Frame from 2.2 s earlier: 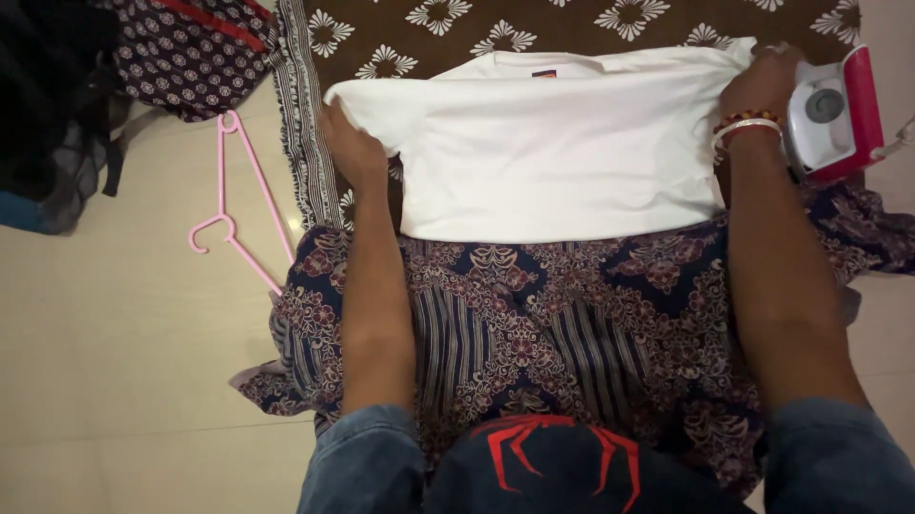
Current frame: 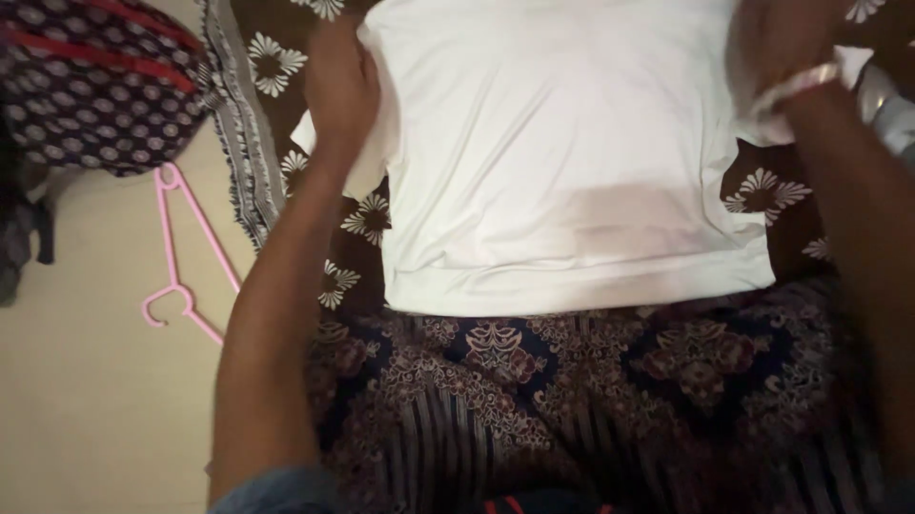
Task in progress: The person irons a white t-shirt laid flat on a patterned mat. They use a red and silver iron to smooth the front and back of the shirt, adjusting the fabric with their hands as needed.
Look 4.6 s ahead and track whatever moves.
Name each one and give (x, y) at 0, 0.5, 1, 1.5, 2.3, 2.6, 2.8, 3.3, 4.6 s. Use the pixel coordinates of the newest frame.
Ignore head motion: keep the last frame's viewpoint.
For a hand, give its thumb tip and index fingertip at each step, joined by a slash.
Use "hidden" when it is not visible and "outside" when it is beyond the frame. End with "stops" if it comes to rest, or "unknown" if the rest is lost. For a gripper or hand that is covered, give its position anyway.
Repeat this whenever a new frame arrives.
white t-shirt: (565, 143) (575, 132) (577, 164) (569, 186) (557, 183) stops
red and silver iron: (889, 114) (889, 114) (889, 114) (889, 114) outside (663, 124) (585, 192) (651, 139) (642, 160)
left hand: (363, 52)/(356, 33) (416, 206)/(402, 212) (381, 228)/(378, 224) (398, 254)/(384, 235) (505, 297)/(545, 285) (494, 308)/(546, 293) (504, 305)/(546, 290) (489, 248)/(496, 223) (459, 185)/(425, 136)
right hand: (699, 65)/(739, 42) (719, 178)/(767, 134) (804, 199)/(812, 175) (808, 189)/(814, 184) outside (689, 160)/(669, 144) (571, 214)/(557, 201) (629, 160)/(634, 115) (615, 164)/(639, 145)

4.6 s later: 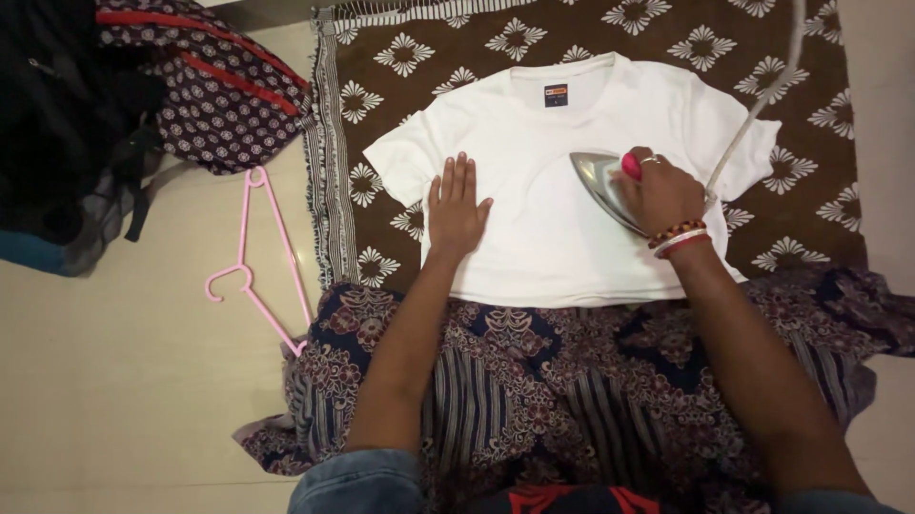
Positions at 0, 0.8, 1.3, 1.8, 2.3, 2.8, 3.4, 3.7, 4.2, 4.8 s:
red and silver iron: (632, 191) (626, 195) (636, 184) (591, 214) (654, 180) (611, 196) (574, 233) (619, 224) (567, 243) (651, 171)
right hand: (613, 175)/(630, 165) (606, 185)/(625, 176) (622, 168)/(640, 159) (574, 215)/(585, 199) (641, 167)/(663, 160) (597, 190)/(610, 178) (565, 241)/(564, 222) (609, 240)/(606, 214) (557, 258)/(551, 235) (642, 162)/(666, 150)

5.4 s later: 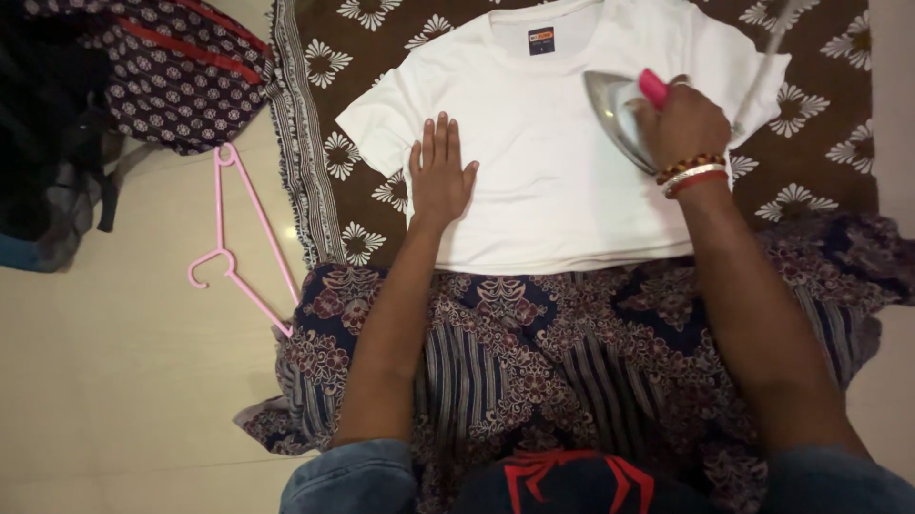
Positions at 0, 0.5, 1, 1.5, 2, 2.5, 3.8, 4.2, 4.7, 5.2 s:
red and silver iron: (638, 120) (567, 158) (618, 126) (628, 108) (585, 123) (637, 97) (574, 116) (614, 102) (563, 90) (590, 79)
right hand: (630, 105)/(664, 107) (565, 151)/(580, 130) (616, 116)/(636, 94) (635, 104)/(664, 57) (611, 118)/(607, 95) (664, 89)/(660, 63) (597, 89)/(604, 88) (651, 101)/(631, 68) (601, 82)/(578, 49) (622, 66)/(606, 44)

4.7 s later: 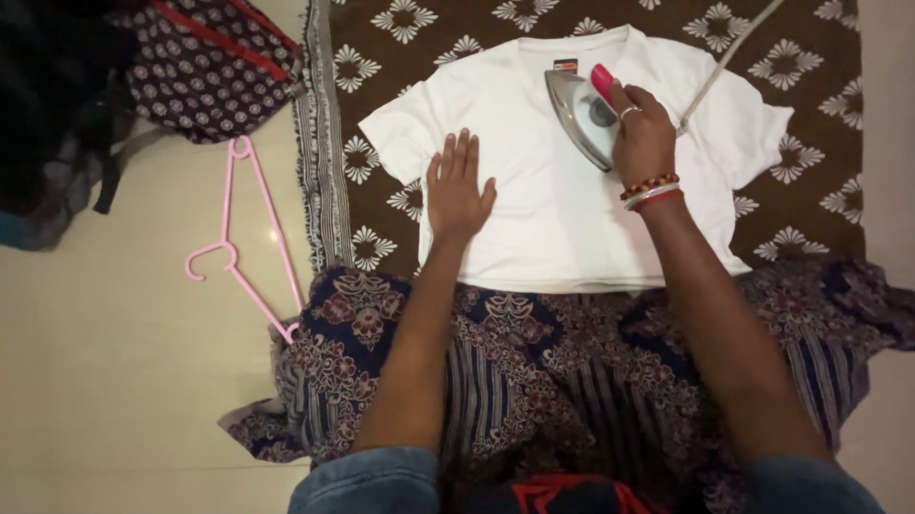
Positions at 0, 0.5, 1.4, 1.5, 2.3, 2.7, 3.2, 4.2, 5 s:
red and silver iron: (592, 117) (618, 109) (573, 81) (588, 83) (603, 100) (650, 165) (653, 143) (560, 184) (528, 170)
left hand: (490, 178)/(471, 133) (488, 180)/(471, 135) (491, 177)/(473, 133) (492, 177)/(474, 133) (493, 178)/(475, 133) (494, 174)/(476, 130) (494, 175)/(477, 131) (454, 231)/(446, 207) (449, 241)/(446, 229)
right hand: (630, 113)/(610, 80) (650, 99)/(637, 77) (603, 64)/(583, 45) (620, 66)/(604, 47) (635, 82)/(624, 65) (685, 164)/(677, 139) (687, 139)/(676, 112) (587, 172)/(569, 160) (565, 151)/(540, 135)

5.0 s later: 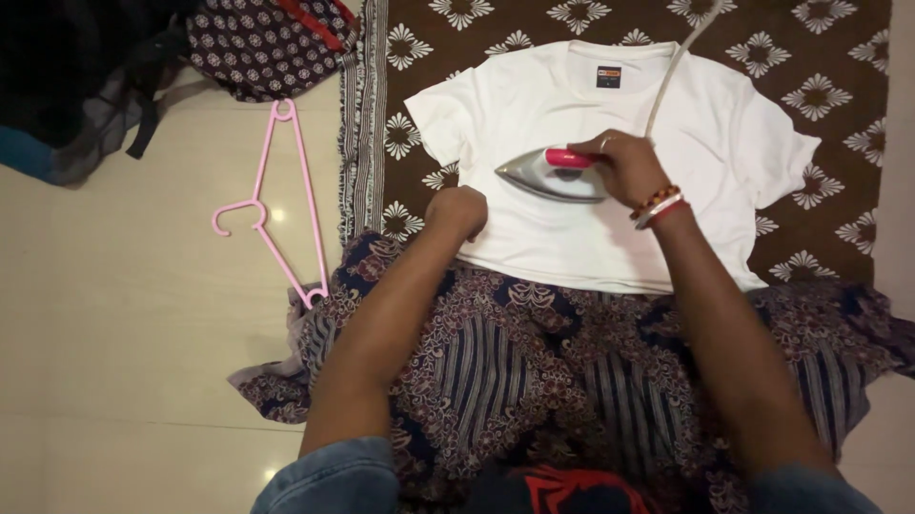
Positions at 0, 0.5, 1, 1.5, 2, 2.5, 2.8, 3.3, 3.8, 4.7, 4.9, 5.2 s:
red and silver iron: (560, 174) (556, 107) (568, 126) (561, 133) (548, 87) (547, 136) (546, 133) (552, 100) (545, 127) (535, 115) (523, 118) (518, 89)
left hand: (468, 235)/(465, 224) (470, 220)/(467, 227) (473, 211)/(470, 220) (481, 161)/(480, 150) (477, 166)/(469, 136) (431, 128)/(402, 100) (414, 117)/(412, 115) (423, 121)/(418, 110) (423, 108)/(388, 77) (420, 125)/(423, 85) (421, 130)/(410, 79) (422, 137)/(406, 84)
right hand: (599, 161)/(579, 142) (594, 94)/(579, 68) (607, 114)/(591, 88) (598, 122)/(584, 95) (581, 75)/(568, 43) (577, 126)/(565, 98) (578, 125)/(565, 94) (582, 98)/(573, 65) (576, 116)/(566, 92) (568, 119)/(555, 81) (560, 120)/(545, 82) (548, 85)/(535, 46)

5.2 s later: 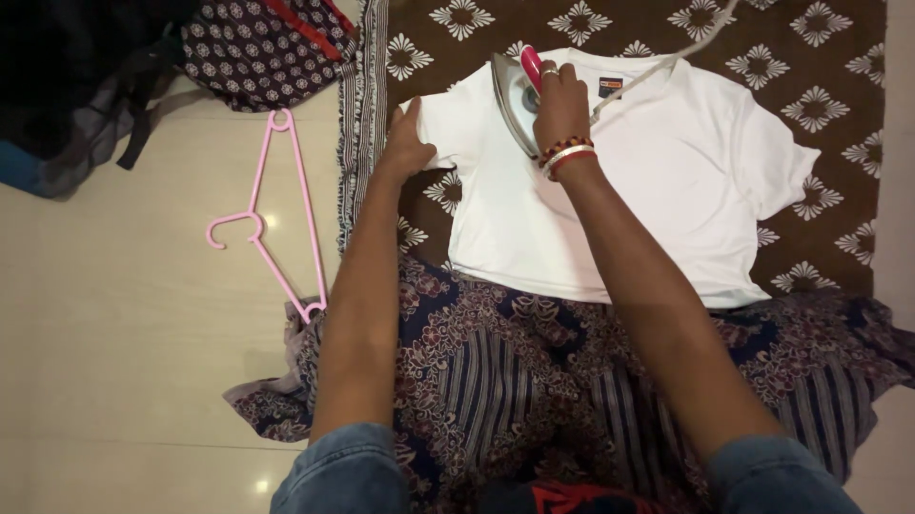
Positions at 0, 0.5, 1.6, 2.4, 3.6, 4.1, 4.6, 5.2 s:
red and silver iron: (526, 106) (580, 131) (641, 224) (648, 208) (706, 183) (631, 199) (724, 184) (685, 202)
left hand: (428, 150)/(413, 97) (425, 148)/(403, 95) (547, 245)/(554, 192) (533, 289)/(529, 291) (544, 208)/(531, 156) (546, 215)/(524, 158) (548, 219)/(527, 157) (545, 212)/(511, 155)
right hand: (556, 102)/(544, 64) (605, 126)/(599, 102) (670, 223)/(660, 202) (671, 209)/(658, 188) (735, 182)/(736, 166) (663, 196)/(655, 180) (748, 184)/(756, 175) (725, 206)/(720, 183)

